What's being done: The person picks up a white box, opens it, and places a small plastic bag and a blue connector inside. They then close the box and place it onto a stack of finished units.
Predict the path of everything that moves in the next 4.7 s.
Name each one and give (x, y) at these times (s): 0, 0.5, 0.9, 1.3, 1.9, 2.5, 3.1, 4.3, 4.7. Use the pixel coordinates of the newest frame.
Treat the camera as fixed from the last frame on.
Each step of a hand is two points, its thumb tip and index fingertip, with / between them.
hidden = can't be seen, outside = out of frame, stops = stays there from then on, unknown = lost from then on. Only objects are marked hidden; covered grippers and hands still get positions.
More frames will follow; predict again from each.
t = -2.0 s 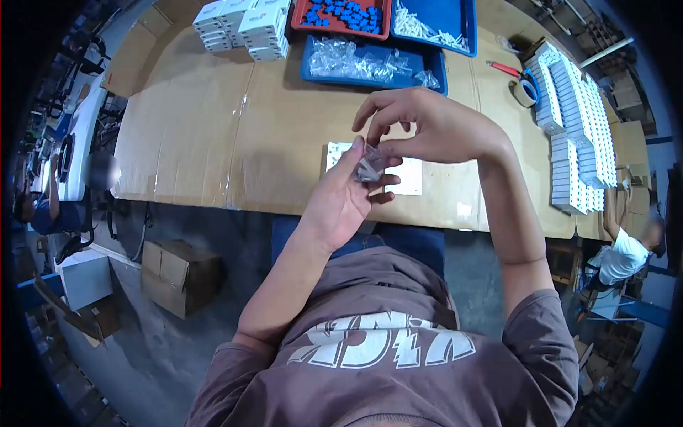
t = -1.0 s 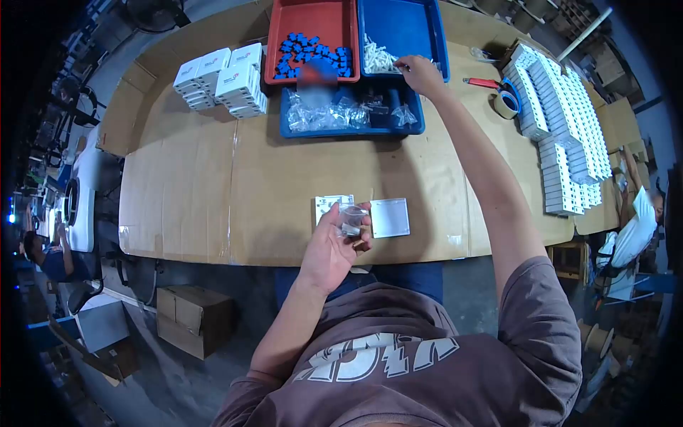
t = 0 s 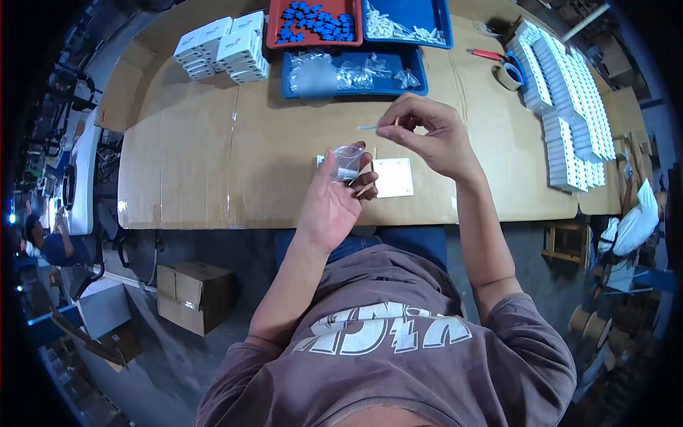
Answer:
small clear plastic bag: (346, 163) (342, 180) (345, 185) (344, 180) (356, 176) (350, 179) (353, 180) (338, 184) (345, 179)
left hand: (323, 152)/(359, 148) (320, 169)/(347, 163) (325, 171)/(350, 167) (324, 169)/(354, 166) (348, 176)/(354, 169) (338, 173)/(336, 168) (340, 176)/(340, 171) (317, 177)/(324, 171) (329, 181)/(330, 175)
right hand: (384, 132)/(385, 126) (357, 166)/(351, 153) (354, 171)/(349, 163) (361, 187)/(353, 179) (375, 171)/(379, 148) (365, 174)/(363, 167) (369, 172)/(367, 167) (350, 188)/(354, 184) (354, 182)/(357, 159)

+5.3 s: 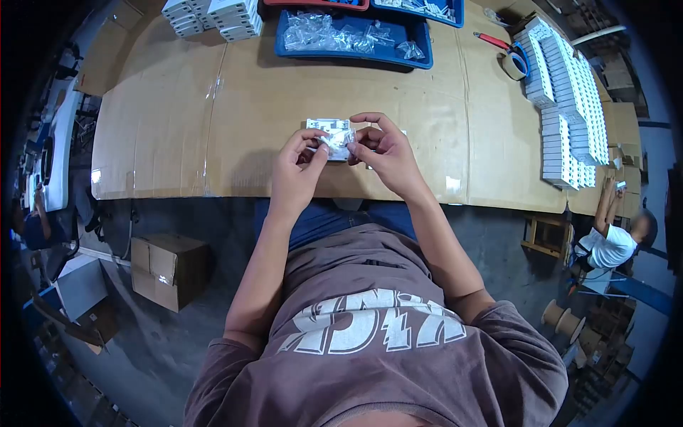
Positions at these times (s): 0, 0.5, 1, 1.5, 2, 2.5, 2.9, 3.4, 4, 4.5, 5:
small clear plastic bag: (337, 143) (334, 143) (335, 135) (328, 141) (328, 143) stops
blue connector: hidden hidden hidden hidden hidden hidden hidden hidden outside outside (350, 125)
left hand: (324, 149)/(325, 134) (326, 146)/(324, 133) (329, 139)/(324, 131) (318, 143)/(316, 136) (315, 153)/(314, 145) (317, 163)/(311, 150) (317, 170)/(313, 145) (327, 165)/(302, 113) (326, 160)/(304, 112) (328, 166)/(305, 118) (321, 165)/(304, 117)
right hand: (350, 145)/(350, 123) (345, 150)/(339, 132) (348, 137)/(341, 119) (340, 141)/(339, 134) (344, 148)/(341, 144) (342, 152)/(341, 146) (343, 152)/(340, 144) outside outside outside (353, 129)/(349, 118)

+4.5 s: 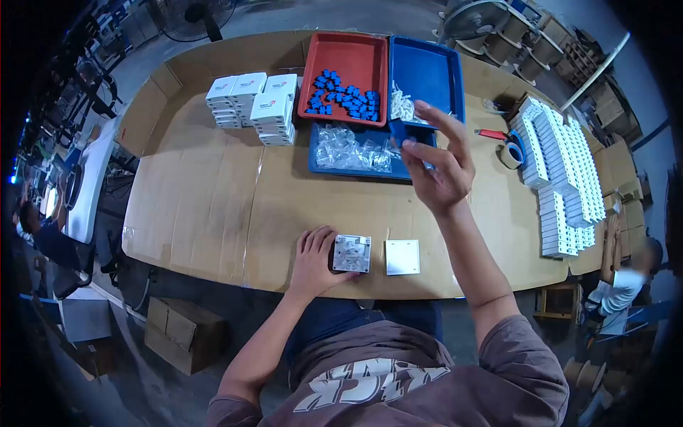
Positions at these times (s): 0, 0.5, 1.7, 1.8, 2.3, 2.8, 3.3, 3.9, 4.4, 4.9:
small clear plastic bag: (351, 254) (351, 254) (351, 254) (351, 254) (351, 254) (351, 254) (354, 260) (366, 258) (356, 272) (362, 274)
white plastic box base: (351, 253) (351, 253) (351, 253) (351, 253) (351, 253) (350, 248) (354, 259) (367, 261) (357, 273) (365, 275)
white plastic box lid: (402, 257) (402, 257) (402, 257) (402, 257) (402, 257) (396, 255) (425, 243) (421, 237) (419, 232) (387, 250)
blue connector: (398, 131) (373, 243) (335, 240) (335, 239) (337, 238) (337, 238) (358, 239) (385, 257) (379, 288) (386, 289)
left hand: (354, 274)/(336, 233) (347, 272)/(335, 233) (345, 268)/(329, 231) (342, 269)/(330, 231) (347, 267)/(333, 230) (352, 268)/(334, 231) (339, 272)/(350, 230) (321, 255)/(367, 239) (322, 253)/(376, 250) (329, 255)/(377, 254)
right hand: (400, 143)/(407, 141) (376, 246)/(372, 235) (341, 246)/(338, 234) (344, 246)/(341, 236) (357, 244)/(357, 231) (406, 266)/(419, 260) (440, 240)/(451, 230) (423, 236)/(426, 221) (453, 214)/(421, 197) (389, 236)/(368, 225)

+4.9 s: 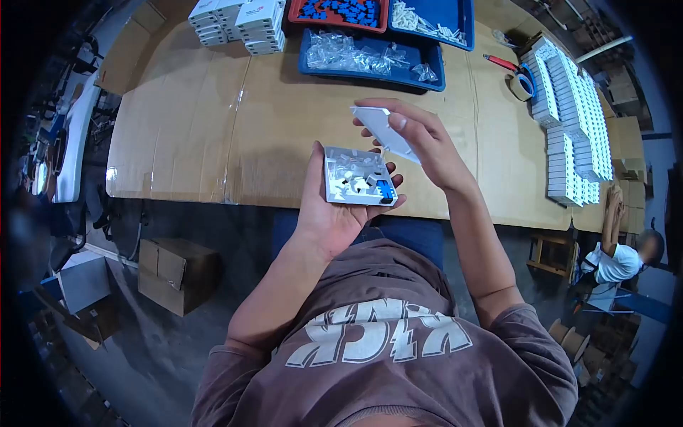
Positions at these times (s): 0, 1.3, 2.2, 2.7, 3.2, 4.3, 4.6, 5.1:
small clear plastic bag: (355, 175) (356, 176) (358, 191) hidden hidden hidden hidden hidden
white plastic box base: (359, 176) (357, 175) (359, 188) (364, 227) (354, 211) (378, 194) (376, 197) (374, 199)
white plastic box lid: (386, 133) (356, 159) (358, 172) (381, 217) (374, 195) (382, 204) (382, 207) (379, 209)
left hand: (315, 145)/(374, 148) (317, 149)/(361, 142) (314, 156)/(363, 152) (322, 170)/(389, 165) (309, 160)/(371, 145) (394, 215)/(380, 173) (396, 218)/(381, 176) (391, 221)/(377, 179)
right hand: (389, 117)/(363, 108) (352, 166)/(339, 153) (361, 187)/(344, 164) (380, 270)/(359, 191) (369, 239)/(351, 179) (400, 213)/(400, 182) (400, 215)/(403, 185) (395, 219)/(401, 187)

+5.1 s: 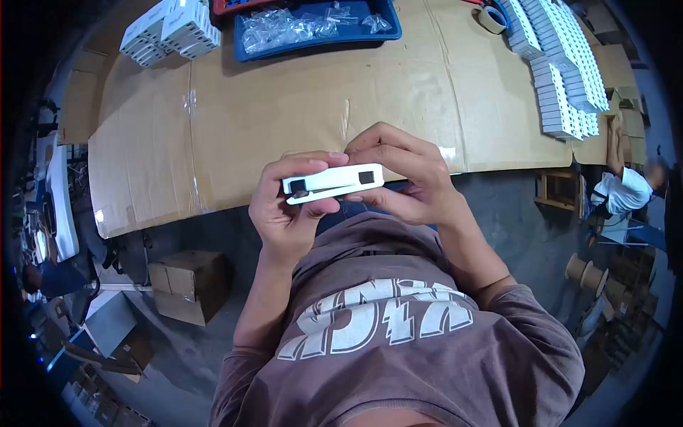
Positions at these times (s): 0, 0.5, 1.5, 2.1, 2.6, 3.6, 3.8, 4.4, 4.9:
white plastic box base: (333, 179) (345, 174) (357, 144) (336, 164) (336, 145) (339, 167) (340, 169) (336, 168) (337, 164)
white plastic box lid: (335, 193) (348, 188) (368, 162) (346, 173) (345, 159) (342, 184) (343, 185) (340, 183) (340, 180)
left hand: (340, 212)/(316, 165) (342, 202)/(329, 157) (348, 202)/(324, 150) (337, 187)/(324, 150) (318, 176)/(302, 146) (325, 203)/(309, 154) (329, 203)/(313, 155) (327, 200)/(310, 156) (326, 193)/(311, 155)
right hand: (351, 204)/(349, 166) (363, 197)/(355, 162) (406, 136)/(387, 104) (347, 181)/(334, 144) (343, 161)/(347, 103) (350, 203)/(345, 153) (349, 202)/(346, 154) (345, 196)/(344, 153) (346, 193)/(341, 152)

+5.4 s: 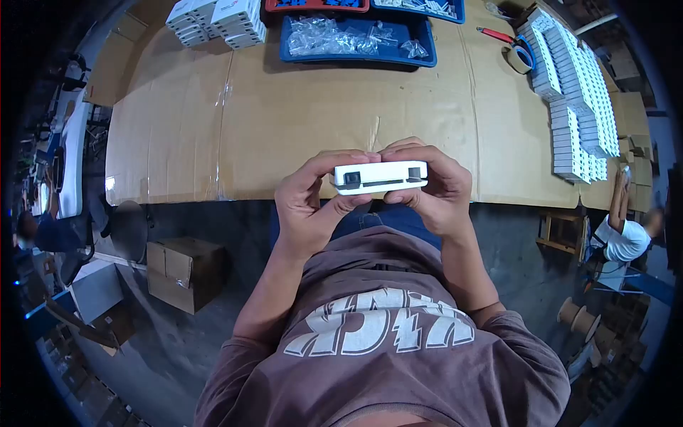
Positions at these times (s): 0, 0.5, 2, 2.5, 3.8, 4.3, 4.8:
white plastic box base: (380, 173) (377, 173) (355, 176) (350, 176) (367, 158) (365, 137) (370, 166)
white plastic box lid: (381, 188) (379, 186) (356, 193) (351, 197) (367, 174) (350, 155) (356, 179)
left hand: (369, 199)/(360, 162) (370, 204)/(357, 154) (329, 226)/(324, 165) (355, 209)/(340, 158) (343, 187)/(352, 151) (305, 157)/(352, 136) (331, 176)/(367, 159)
right hand: (382, 201)/(387, 161) (385, 195)/(388, 159) (363, 209)/(366, 168) (369, 197)/(366, 152) (379, 200)/(385, 134) (369, 184)/(379, 121) (352, 187)/(372, 121)

